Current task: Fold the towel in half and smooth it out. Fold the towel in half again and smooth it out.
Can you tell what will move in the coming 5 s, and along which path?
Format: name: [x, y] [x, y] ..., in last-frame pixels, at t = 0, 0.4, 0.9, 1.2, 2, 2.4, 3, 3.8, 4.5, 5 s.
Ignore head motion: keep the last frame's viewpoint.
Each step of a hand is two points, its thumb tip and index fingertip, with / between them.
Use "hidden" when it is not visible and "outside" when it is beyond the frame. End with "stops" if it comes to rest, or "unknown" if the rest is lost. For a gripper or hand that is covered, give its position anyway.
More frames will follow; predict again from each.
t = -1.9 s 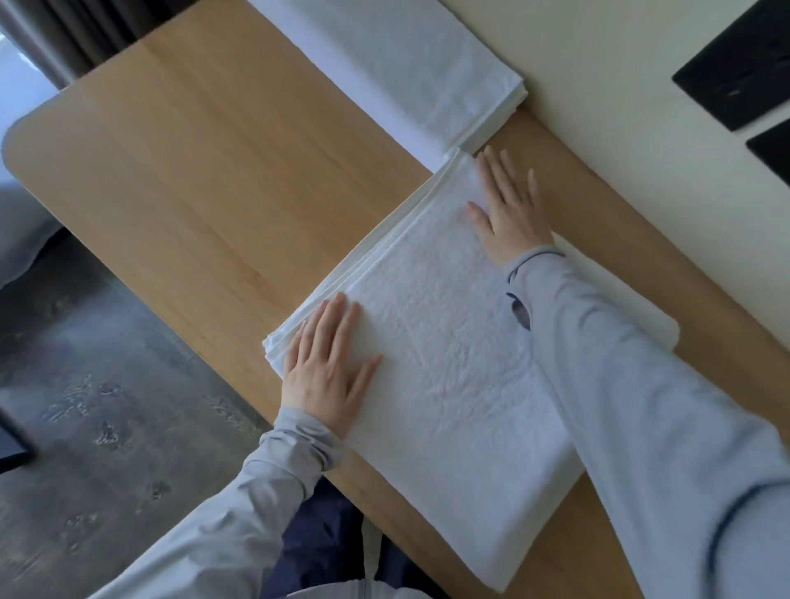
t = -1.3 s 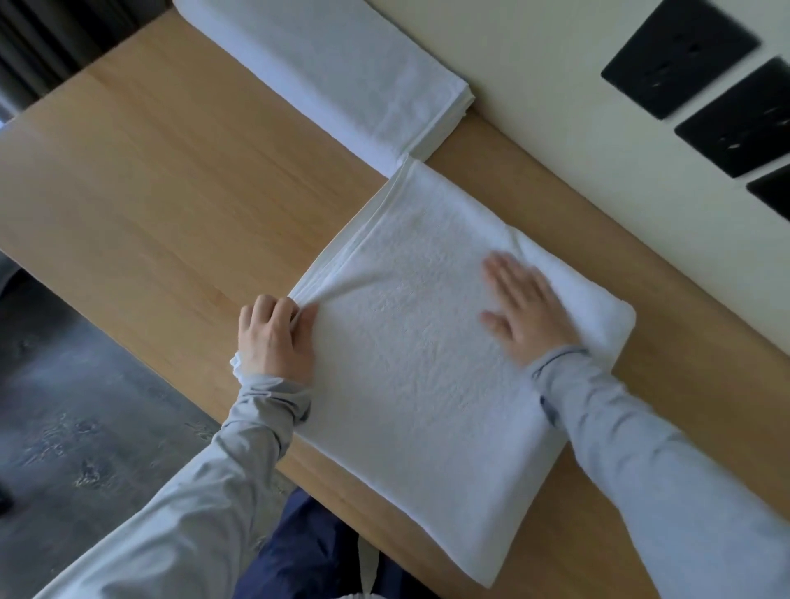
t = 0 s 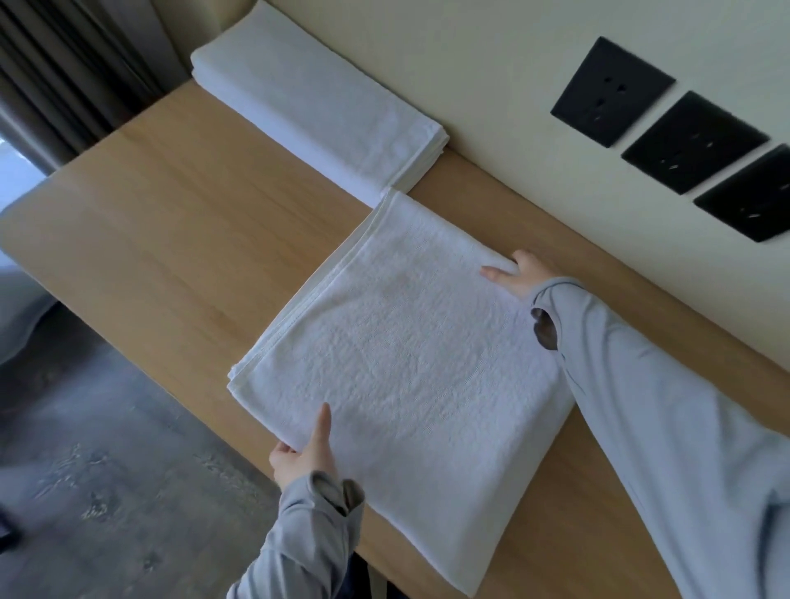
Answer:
plain white towel: [407, 377] [449, 386] [568, 444] [571, 438] [568, 447] [589, 475] [600, 398] [584, 386] [616, 393] [615, 396]
left hand: [326, 409]/[319, 437] [340, 363]/[333, 381] [507, 318]/[484, 287] [518, 476]/[509, 419] [443, 519]/[472, 446] [436, 505]/[475, 454] [544, 280]/[522, 281] [531, 277]/[498, 276] [617, 368]/[628, 323] [593, 348]/[586, 289]
right hand: [480, 268]/[505, 268] [536, 283]/[581, 306] [698, 491]/[708, 520] [555, 494]/[568, 454] outside/[626, 566] outside [768, 402]/[752, 406] [751, 406]/[739, 422] [660, 397]/[678, 360] [697, 421]/[728, 392]

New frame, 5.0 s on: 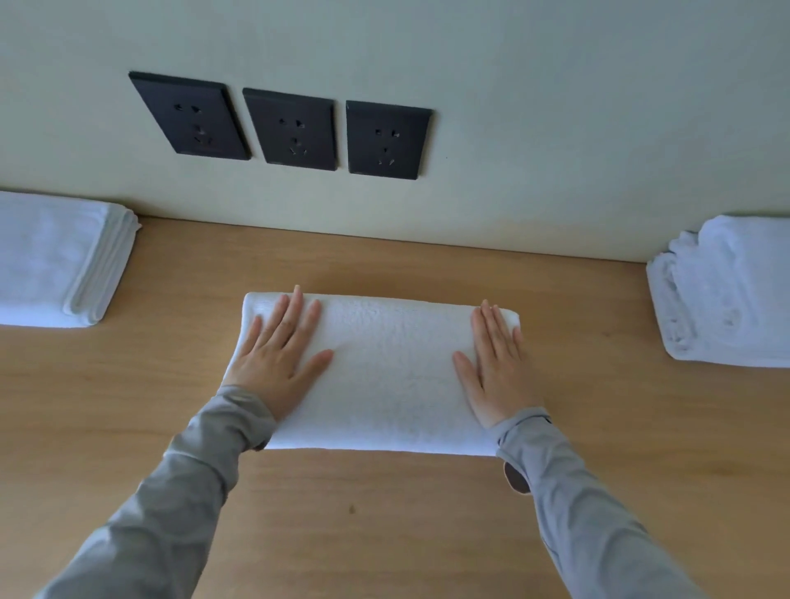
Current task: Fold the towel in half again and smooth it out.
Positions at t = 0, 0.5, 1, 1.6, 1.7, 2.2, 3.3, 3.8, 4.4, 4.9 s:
plain white towel: [383, 374] [376, 373] [377, 379] [380, 382] [375, 381] [379, 381] hidden hidden hidden outside
left hand: [325, 351]/[305, 294] [367, 478]/[366, 374] [286, 477]/[300, 363] [355, 367]/[341, 298] [349, 363]/[332, 301] [348, 349]/[321, 296] unknown
right hand: [460, 350]/[478, 307] [385, 466]/[402, 363] [447, 469]/[461, 370] [431, 356]/[453, 304] [447, 356]/[469, 307] [447, 351]/[472, 302] unknown

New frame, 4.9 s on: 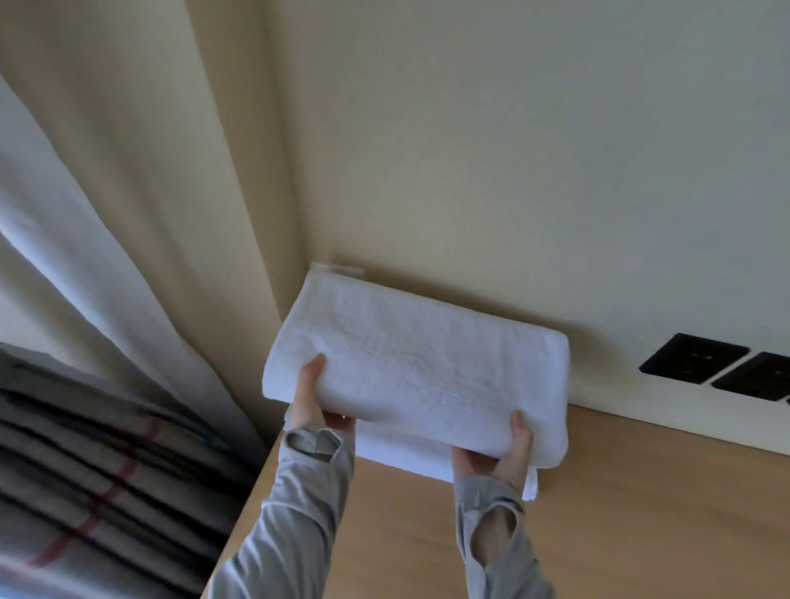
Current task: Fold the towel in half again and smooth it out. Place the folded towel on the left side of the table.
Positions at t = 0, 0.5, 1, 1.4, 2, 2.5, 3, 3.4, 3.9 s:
plain white towel: [420, 367] [406, 408] [410, 402] [415, 405] [422, 406] [424, 415] [423, 413] [423, 412] [412, 392]
left hand: [334, 354]/[334, 364] [295, 383]/[303, 398] [301, 368]/[288, 395] [310, 367]/[295, 393] [408, 384]/[402, 356] [379, 370]/[367, 336] [409, 374]/[392, 342] [360, 396]/[343, 355] [412, 376]/[407, 343]
right hand: [517, 405]/[508, 390] [488, 423]/[478, 425] [492, 402]/[489, 413] [498, 409]/[501, 411] [428, 404]/[435, 378] [486, 392]/[501, 365] [438, 413]/[454, 383] [493, 416]/[509, 381] [506, 400]/[519, 364]

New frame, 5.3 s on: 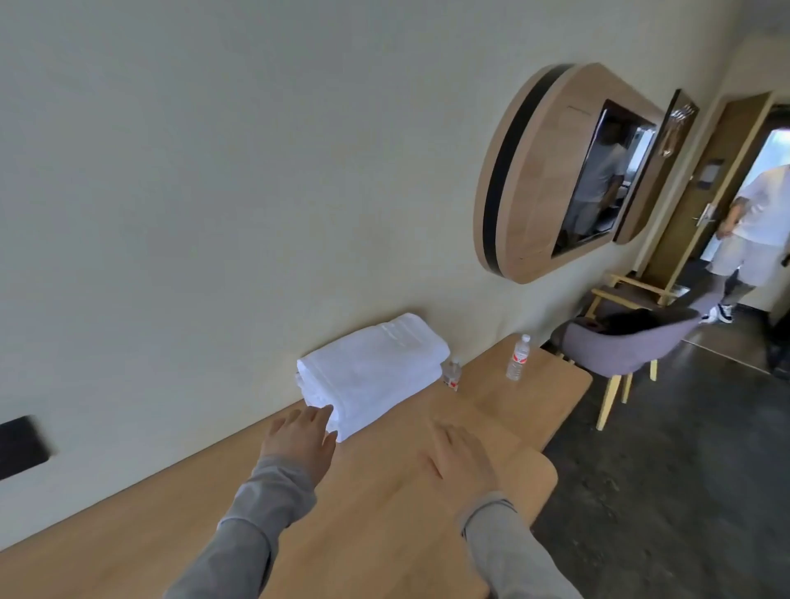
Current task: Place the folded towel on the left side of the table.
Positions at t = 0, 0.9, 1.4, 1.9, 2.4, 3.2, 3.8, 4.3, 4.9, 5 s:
white towel with embossed lettering: [370, 364] [370, 364] [377, 364] [378, 360] [366, 351] [177, 486] hidden hidden hidden hidden
left hand: [334, 428]/[332, 398] [367, 403]/[353, 421] [352, 373]/[350, 406] [351, 368]/[345, 398] [338, 370]/[340, 392] outside unknown
right hand: [418, 448]/[427, 412] [417, 374]/[419, 371] [424, 344]/[418, 359] [412, 336]/[413, 344] [406, 326]/[400, 332] [260, 395]/[245, 405] unknown

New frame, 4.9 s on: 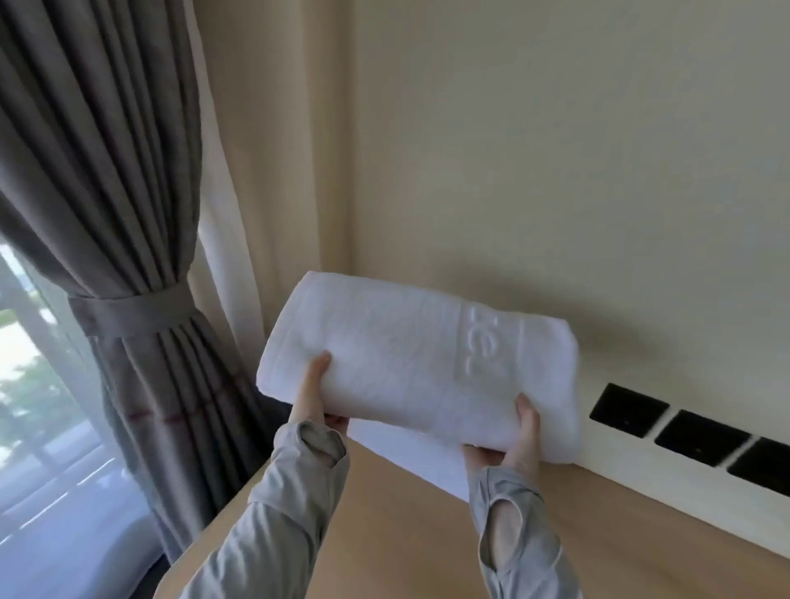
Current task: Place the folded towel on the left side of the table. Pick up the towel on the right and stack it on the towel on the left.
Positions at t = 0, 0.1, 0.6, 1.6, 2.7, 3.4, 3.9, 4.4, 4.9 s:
white towel with embossed lettering: [422, 364] [426, 348] [420, 386] [420, 384] [412, 381] [409, 362] stops
left hand: [332, 353]/[329, 376] [344, 328]/[344, 346] [359, 353]/[355, 365] [348, 334]/[337, 347] [367, 336]/[368, 318] [537, 411]/[549, 391] outside unknown
right hand: [513, 390]/[496, 383] [507, 375]/[494, 370] [464, 399]/[463, 405] [482, 391]/[493, 405] [453, 383]/[470, 360] [638, 472]/[666, 449] unknown

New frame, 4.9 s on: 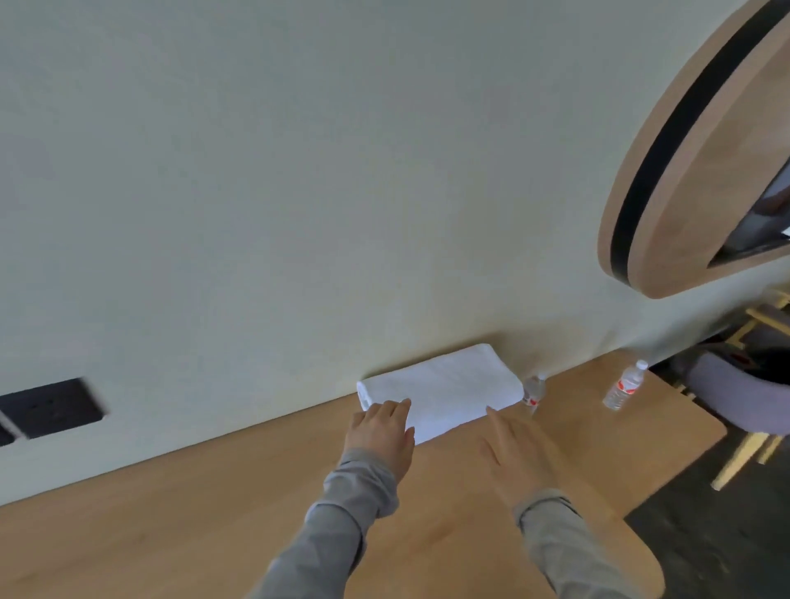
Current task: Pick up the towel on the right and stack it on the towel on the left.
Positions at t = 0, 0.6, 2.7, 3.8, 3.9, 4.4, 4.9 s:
plain white towel: [442, 390] [442, 390] [362, 401] hidden hidden hidden hidden
left hand: [410, 420]/[408, 388] [404, 421]/[370, 412] [303, 445]/[297, 472] unknown
right hand: [481, 430]/[489, 400] [467, 407]/[471, 401] [411, 367]/[404, 375] unknown

